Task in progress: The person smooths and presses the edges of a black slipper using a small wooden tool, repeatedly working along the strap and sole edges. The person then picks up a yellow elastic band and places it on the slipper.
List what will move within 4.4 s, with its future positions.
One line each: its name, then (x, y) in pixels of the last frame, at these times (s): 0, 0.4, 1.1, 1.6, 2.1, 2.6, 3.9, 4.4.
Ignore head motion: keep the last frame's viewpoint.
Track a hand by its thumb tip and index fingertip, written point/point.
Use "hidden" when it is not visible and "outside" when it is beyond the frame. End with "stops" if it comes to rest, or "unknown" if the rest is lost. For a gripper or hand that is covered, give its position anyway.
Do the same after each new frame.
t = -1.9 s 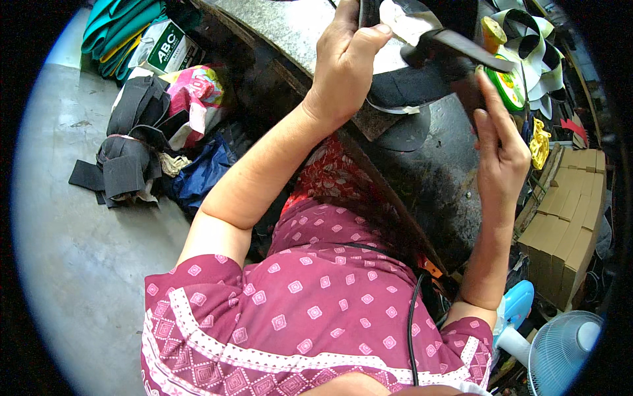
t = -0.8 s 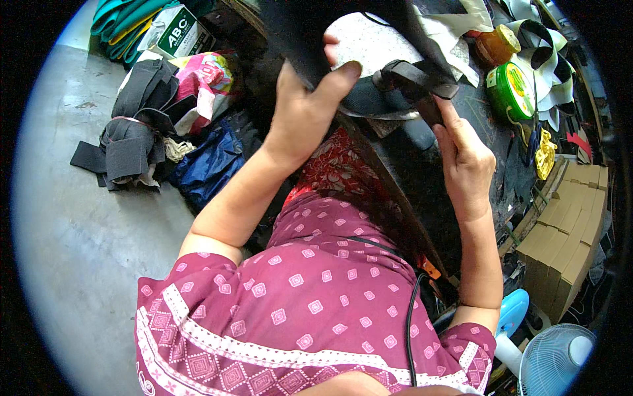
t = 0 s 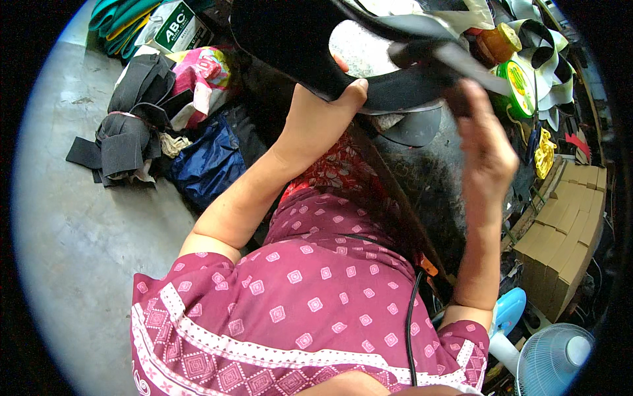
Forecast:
black leather slipper upper: (331, 49) (338, 49) (358, 61) (363, 60) (367, 63) (378, 76) (404, 101) (393, 98)
wooden-handled hammer: (455, 89) (452, 90) (447, 105) (458, 99) (413, 106) (419, 106) (548, 118) (496, 94)
left hand: (360, 85)/(350, 74) (356, 91)/(338, 54) (345, 85)/(321, 62) (347, 80)/(334, 105) (354, 87)/(340, 120) (368, 111)/(363, 140) (409, 38)/(409, 17) (403, 37)/(410, 17)
right hand: (451, 118)/(459, 83) (461, 125)/(466, 94) (461, 127)/(465, 95) (469, 129)/(476, 94) (439, 130)/(443, 94) (434, 133)/(435, 96) (547, 156)/(553, 133) (505, 124)/(513, 97)

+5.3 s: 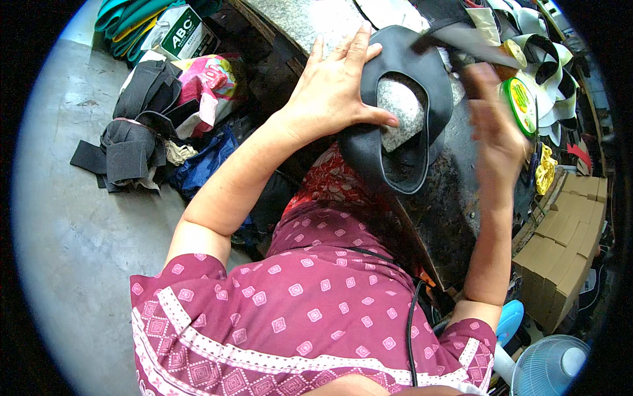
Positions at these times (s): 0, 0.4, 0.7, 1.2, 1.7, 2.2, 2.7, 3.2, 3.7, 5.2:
black leather slipper upper: (398, 104) (398, 105) (393, 108) (398, 106) (395, 104) (400, 109) (396, 110) (391, 103) (385, 90) (387, 95)
wooden-handled hammer: (471, 64) (477, 64) (434, 79) (460, 81) (447, 91) (470, 113) (432, 87) (449, 77) (452, 102) (465, 112)
left hand: (390, 123)/(370, 30) (391, 122)/(375, 30) (393, 127)/(365, 39) (400, 127)/(367, 22) (390, 139)/(349, 41) (386, 140)/(373, 53) (367, 142)/(360, 51) (367, 87)/(372, 55) (384, 126)/(368, 61) (342, 125)/(325, 94)
right hand: (470, 96)/(474, 64) (468, 102)/(467, 70) (459, 105)/(458, 75) (474, 114)/(480, 81) (467, 119)/(471, 83) (458, 146)/(467, 105) (451, 110)/(450, 81) (470, 106)/(473, 78) (472, 131)/(473, 106) (482, 140)/(484, 114)

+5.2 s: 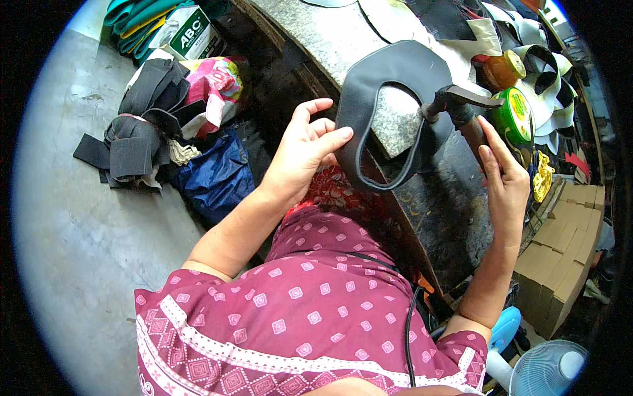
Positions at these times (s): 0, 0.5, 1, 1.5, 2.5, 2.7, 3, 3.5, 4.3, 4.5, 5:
black leather slipper upper: (391, 104) (391, 115) (394, 112) (393, 110) (393, 120) (395, 113) (402, 108) (410, 80) (422, 100) (429, 122) (435, 147)
wooden-handled hammer: (465, 121) (421, 100) (475, 91) (461, 130) (435, 87) (456, 93) (493, 157) (480, 157) (485, 178) stops
left hand: (347, 131)/(330, 100) (359, 128)/(356, 105) (350, 123)/(347, 102) (341, 119)/(340, 102) (375, 128)/(370, 99) (387, 93)/(371, 80) (380, 76)/(369, 59) (379, 40)/(367, 36) (396, 181)/(384, 169) (402, 194)/(385, 184) (401, 230)/(382, 219)
right hand: (480, 148)/(483, 123) (442, 121)/(438, 89) (484, 120)/(489, 94) (474, 158)/(483, 132) (455, 103)/(455, 77) (470, 121)/(472, 99) (496, 177)/(506, 156) (480, 174)/(488, 152) (423, 149)/(418, 136) (435, 147)/(430, 130) (443, 144)/(443, 125)

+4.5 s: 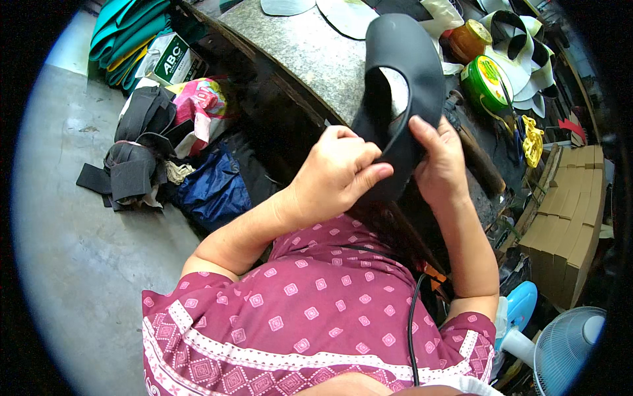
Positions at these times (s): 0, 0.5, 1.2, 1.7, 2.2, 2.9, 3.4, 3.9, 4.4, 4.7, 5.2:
black leather slipper upper: (401, 99) (410, 122) (444, 128) (410, 112) (355, 83) (384, 71) (385, 72) (379, 70) (375, 74) (398, 50) (337, 75)
wooden-handled hammer: (469, 144) (469, 144) (469, 144) (469, 144) (469, 144) (453, 85) (432, 106) (430, 95) (430, 90) (470, 83) (432, 103)
left hand: (386, 173)/(369, 166) (392, 209)/(370, 201) (392, 129)/(414, 136) (393, 86)/(396, 100) (343, 5)/outside (367, 58)/(354, 42) (367, 60)/(354, 44) (360, 53)/(353, 43) (385, 44)/(388, 37) (392, 13)/(401, 1) (324, 77)/(331, 67)
right hand: (411, 122)/(405, 108) (419, 118)/(416, 100) (494, 102)/(475, 108) (462, 94)/(431, 81) (468, 108)/(466, 83) (464, 108)/(466, 82) (437, 128)/(438, 100) (436, 117)/(438, 88) (437, 110)/(439, 84) (477, 112)/(482, 87) (435, 123)/(438, 91)

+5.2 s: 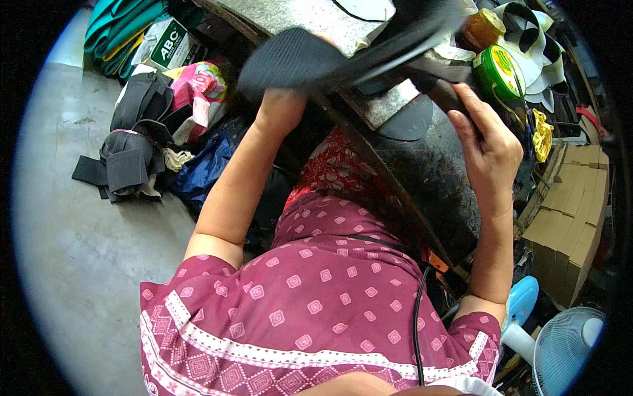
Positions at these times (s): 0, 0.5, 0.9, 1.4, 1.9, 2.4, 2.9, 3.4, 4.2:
black leather slipper upper: (341, 59) (345, 91) (342, 82) (340, 53) (338, 54) (336, 58) (343, 54) (361, 45) (389, 91)
wooden-handled hammer: (442, 91) (429, 83) (425, 86) (496, 81) (468, 67) (413, 82) (414, 71) (443, 65) (515, 200)
left hand: (327, 61)/(335, 51) (304, 170)/(326, 122) (353, 178)/(333, 56) (299, 62)/(293, 8) (300, 62)/(295, 14) (297, 74)/(288, 28) (305, 77)/(296, 26) (316, 62)/(314, 7) (364, 40)/(370, 13)
right hand: (445, 112)/(448, 78) (438, 104)/(439, 73) (440, 108)/(442, 76) (504, 112)/(515, 82) (468, 98)/(473, 68) (429, 105)/(431, 74) (425, 93)/(425, 63) (445, 91)/(448, 65) (508, 221)/(507, 199)

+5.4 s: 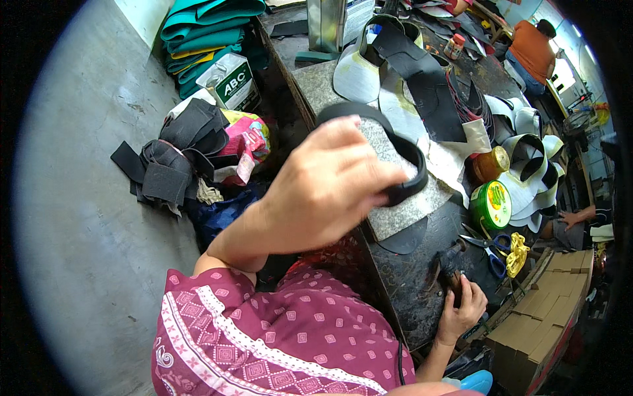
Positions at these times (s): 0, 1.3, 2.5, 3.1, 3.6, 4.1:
black leather slipper upper: (381, 144) (352, 94) (342, 102) (370, 75) (356, 57) (336, 73)
black leather slipper upper with loose ends: (420, 77) (420, 77) (420, 77) (434, 66) (441, 60) (484, 86)
left hand: (380, 199)/(405, 175) (382, 148)/(364, 117) (378, 149)/(353, 136) (383, 157)/(361, 146) (369, 120)/(359, 113) (437, 130)/(420, 82)
right hand: (451, 293)/(465, 277) (448, 250)/(460, 250) (403, 132)/(399, 116) (395, 27)/(391, 34) (460, 36)/(451, 39) (514, 63)/(502, 56)

